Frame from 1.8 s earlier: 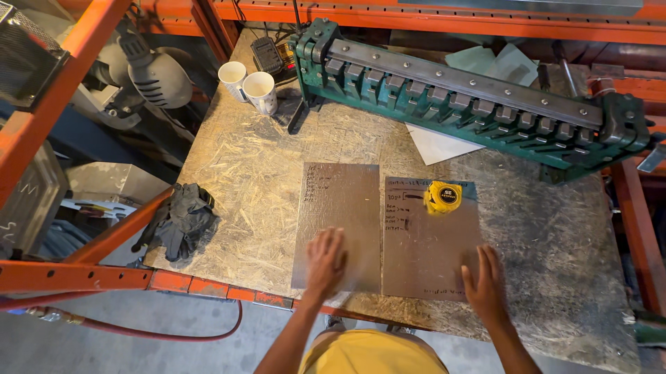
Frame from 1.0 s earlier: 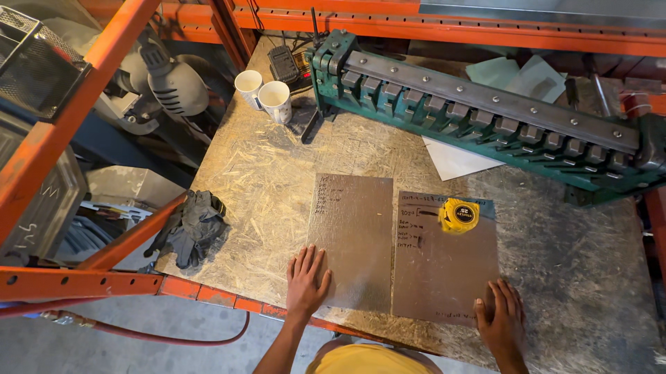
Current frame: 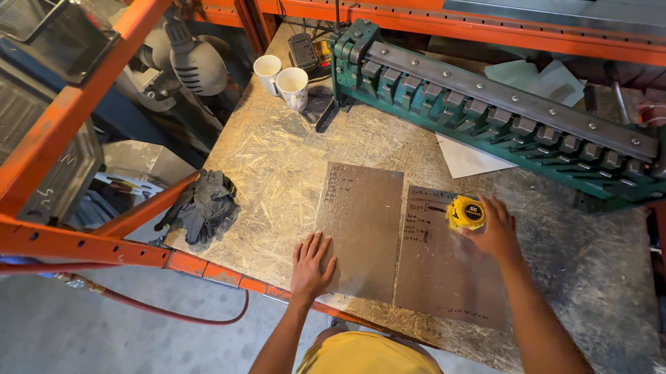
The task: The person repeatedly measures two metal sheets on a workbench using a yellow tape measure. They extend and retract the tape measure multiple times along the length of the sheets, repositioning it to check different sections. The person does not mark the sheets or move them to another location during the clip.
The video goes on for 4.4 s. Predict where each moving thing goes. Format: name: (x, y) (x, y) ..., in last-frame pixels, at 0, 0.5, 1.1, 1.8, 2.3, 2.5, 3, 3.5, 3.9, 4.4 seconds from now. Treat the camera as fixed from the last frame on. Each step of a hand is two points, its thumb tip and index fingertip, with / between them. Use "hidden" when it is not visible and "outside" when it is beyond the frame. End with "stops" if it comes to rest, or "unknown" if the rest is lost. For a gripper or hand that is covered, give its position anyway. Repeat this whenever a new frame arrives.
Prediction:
yellow tape measure: (466, 214) (461, 214) (382, 294) (403, 262) (505, 278) (558, 299) (569, 300) (568, 299) (486, 279) (425, 267)
left hand: (336, 259)/(331, 238) (336, 260)/(332, 239) (365, 294)/(366, 284) (308, 247)/(305, 235) (311, 249)/(308, 235) (311, 249)/(309, 233) (311, 249)/(309, 233) (312, 249)/(309, 233) (356, 253)/(356, 240) (402, 268)/(402, 264)
right hand: (461, 230)/(480, 193) (447, 233)/(473, 206) (373, 307)/(375, 291) (395, 281)/(403, 255) (501, 291)/(508, 269) (552, 310)/(567, 289) (565, 314)/(577, 292) (564, 312)/(575, 291) (488, 296)/(491, 271) (428, 287)/(429, 262)

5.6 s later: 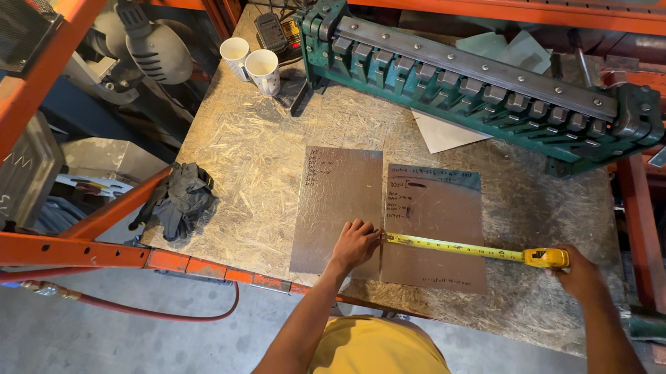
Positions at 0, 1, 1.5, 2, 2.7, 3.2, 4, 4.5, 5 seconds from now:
yellow tape measure: (546, 258) (409, 241) (377, 234) (321, 223) (527, 257) (521, 254) (417, 243) (431, 222) (433, 221)
left hand: (383, 240)/(383, 231) (384, 244)/(381, 239) (355, 239)/(352, 236) (296, 233)/(295, 225) (289, 234)/(295, 225) (293, 232)/(297, 225) (368, 249)/(376, 241) (324, 247)/(329, 239) (312, 245)/(310, 225)
right hand: (547, 272)/(554, 248) (418, 260)/(415, 233) (386, 251)/(383, 224) (332, 237)/(323, 216) (538, 271)/(538, 245) (527, 268)/(529, 242) (430, 262)/(425, 232) (447, 242)/(442, 220) (476, 268)/(482, 255)

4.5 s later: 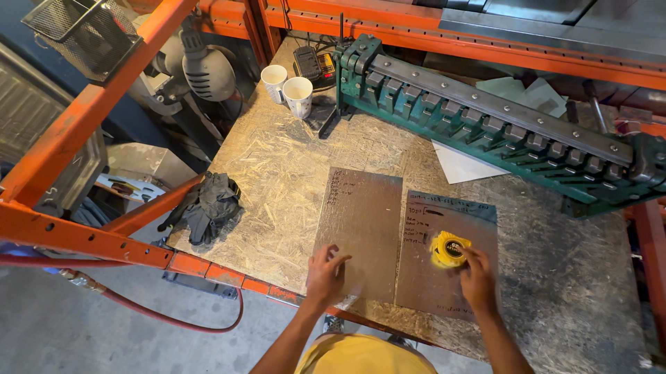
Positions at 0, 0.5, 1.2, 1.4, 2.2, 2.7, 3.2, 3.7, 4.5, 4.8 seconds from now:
yellow tape measure: (450, 249) (451, 248) (451, 248) (451, 248) (445, 244) (399, 288) (396, 288) (441, 286) (547, 318) (547, 316)
left hand: (345, 263)/(350, 256) (333, 260)/(332, 241) (334, 258)/(334, 241) (336, 260)/(335, 242) (335, 262)/(337, 245) (386, 285)/(386, 281) (348, 280)/(353, 271) (312, 267)/(311, 252) (318, 266)/(314, 253) (319, 265)/(315, 253)
right hand: (466, 269)/(461, 247) (494, 299)/(500, 286) (493, 299)/(501, 286) (494, 301)/(501, 287) (437, 260)/(455, 228) (394, 293)/(399, 281) (386, 303)/(393, 281) (433, 301)/(439, 278) (540, 328)/(551, 309) (543, 330)/(552, 309)

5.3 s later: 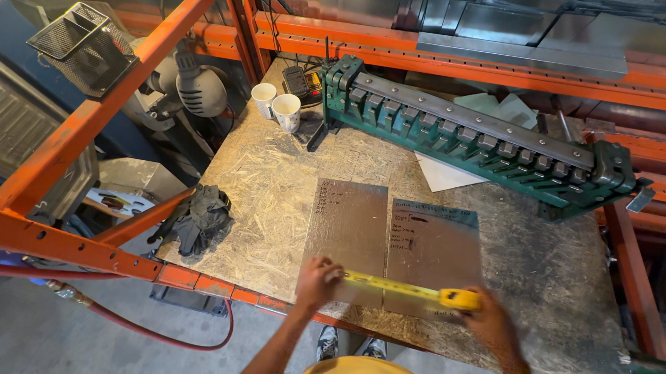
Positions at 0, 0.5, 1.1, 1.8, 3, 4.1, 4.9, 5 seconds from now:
yellow tape measure: (460, 300) (413, 287) (457, 286) (547, 306) (405, 271) (511, 236) (430, 230) (413, 226)
left hand: (343, 278)/(342, 271) (389, 289)/(394, 279) (387, 280)/(387, 271) (387, 280)/(389, 271) (380, 270)/(388, 262) (391, 219)/(392, 214) (390, 224)/(392, 221) (392, 226)/(394, 222)
right hand: (458, 317)/(463, 293) (408, 302)/(416, 280) (459, 300)/(460, 277) (547, 319)/(553, 296) (403, 285)/(411, 263) (516, 247)/(522, 226) (437, 243)/(439, 223) (418, 239)/(422, 220)

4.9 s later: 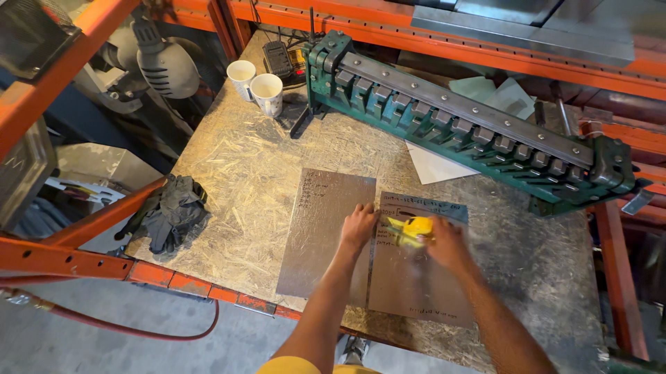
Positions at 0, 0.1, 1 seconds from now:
yellow tape measure: (418, 228) (400, 223) (332, 198)
left hand: (377, 221)/(379, 218) (378, 225)/(381, 220) (290, 201)/(291, 201)
right hand: (425, 242)/(428, 221) (405, 238)/(411, 218) (333, 210)/(336, 192)

